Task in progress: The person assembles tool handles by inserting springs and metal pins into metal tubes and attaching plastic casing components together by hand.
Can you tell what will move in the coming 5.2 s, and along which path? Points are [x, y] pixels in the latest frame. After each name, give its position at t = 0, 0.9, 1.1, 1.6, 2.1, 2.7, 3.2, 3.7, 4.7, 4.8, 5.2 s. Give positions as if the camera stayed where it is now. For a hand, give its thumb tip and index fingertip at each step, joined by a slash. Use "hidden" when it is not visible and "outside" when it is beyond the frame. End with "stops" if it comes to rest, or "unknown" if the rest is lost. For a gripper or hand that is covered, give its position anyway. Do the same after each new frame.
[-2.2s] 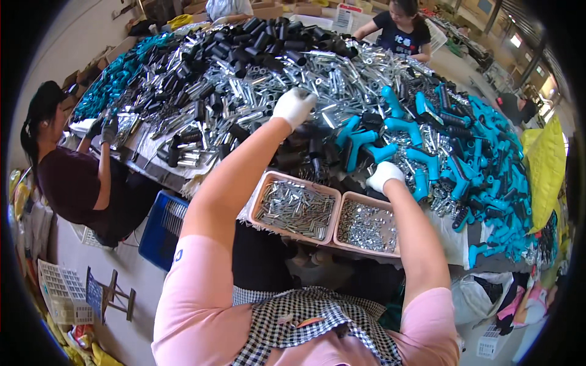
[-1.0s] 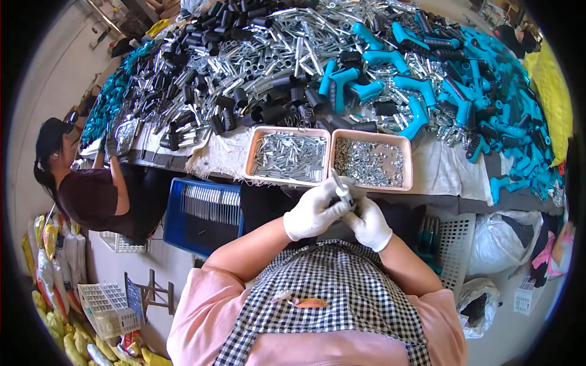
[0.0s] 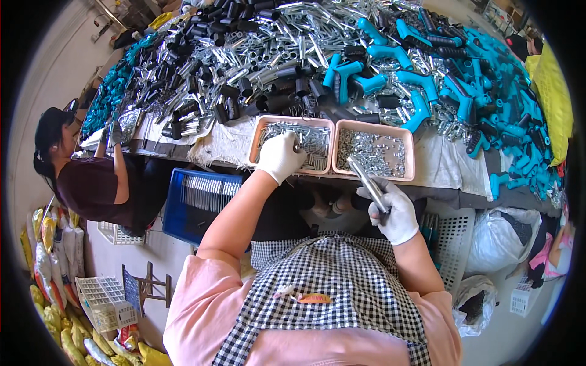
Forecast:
slotted metal tube: [368, 184] [357, 206] [342, 220] [326, 224] [320, 226] [308, 215] [319, 211] [321, 210] [343, 215] [344, 215] [357, 211]
small metal pin: [297, 145] [303, 202] [312, 221] hidden hidden hidden hidden hidden hidden hidden hidden
left hand: [298, 150]/[292, 146] [305, 207]/[311, 194] [317, 229]/[324, 210] [322, 242]/[321, 224] [316, 239]/[311, 226] [295, 217]/[291, 205] [224, 191]/[222, 193] [219, 186]/[220, 189] [307, 196]/[318, 199] [309, 196]/[319, 199] [326, 188]/[333, 192]
right hand: [383, 195]/[371, 180] [365, 213]/[366, 205] [351, 224]/[352, 215] [333, 232]/[321, 205] [325, 229]/[309, 204] [313, 225]/[306, 204] [323, 223]/[324, 210] [324, 220]/[326, 206] [351, 226]/[356, 213] [352, 226]/[357, 214] [361, 222]/[368, 210]

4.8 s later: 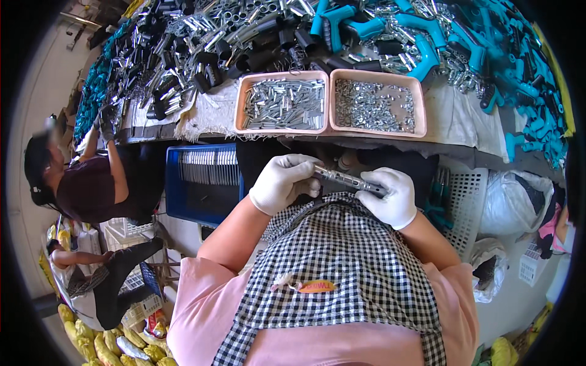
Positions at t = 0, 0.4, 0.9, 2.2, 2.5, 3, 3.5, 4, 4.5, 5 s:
slotted metal tube: [349, 180] [363, 174] [387, 169] [403, 164] [384, 163] [371, 197] [361, 195] hidden hidden hidden
teal plastic handle casing: [320, 17] [320, 17] [320, 17] [324, 15] [322, 102] [336, 191] [328, 190] [334, 163] [344, 168] [352, 184]
left hand: [307, 161]/[319, 163] [325, 150]/[335, 153] [359, 146]/[363, 152] [330, 13]/[324, 14] [311, 88]/[308, 73] [317, 173]/[323, 181] [316, 166]/[318, 179] [306, 119]/[299, 113] [296, 110]/[297, 105] [333, 186]/[329, 181]
right hand: [358, 192]/[364, 178] [369, 187]/[377, 172] [386, 182]/[395, 166] [398, 177]/[407, 166] [384, 177]/[393, 163] [356, 209]/[364, 188] [343, 214]/[346, 193] [339, 184]/[343, 169] [348, 188]/[356, 173] [342, 197]/[348, 181]

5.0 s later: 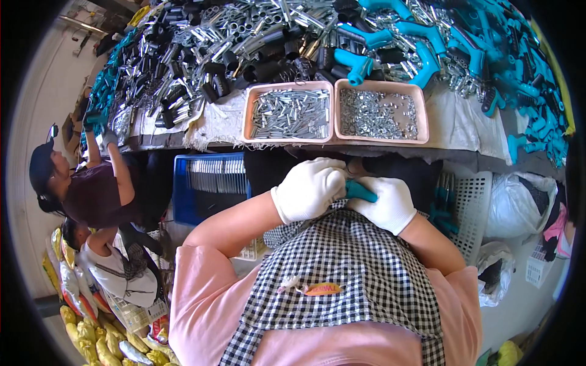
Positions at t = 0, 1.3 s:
teal plastic handle casing: [357, 190] [355, 204]
right hand: [348, 203]/[354, 188] [347, 215]/[352, 197]

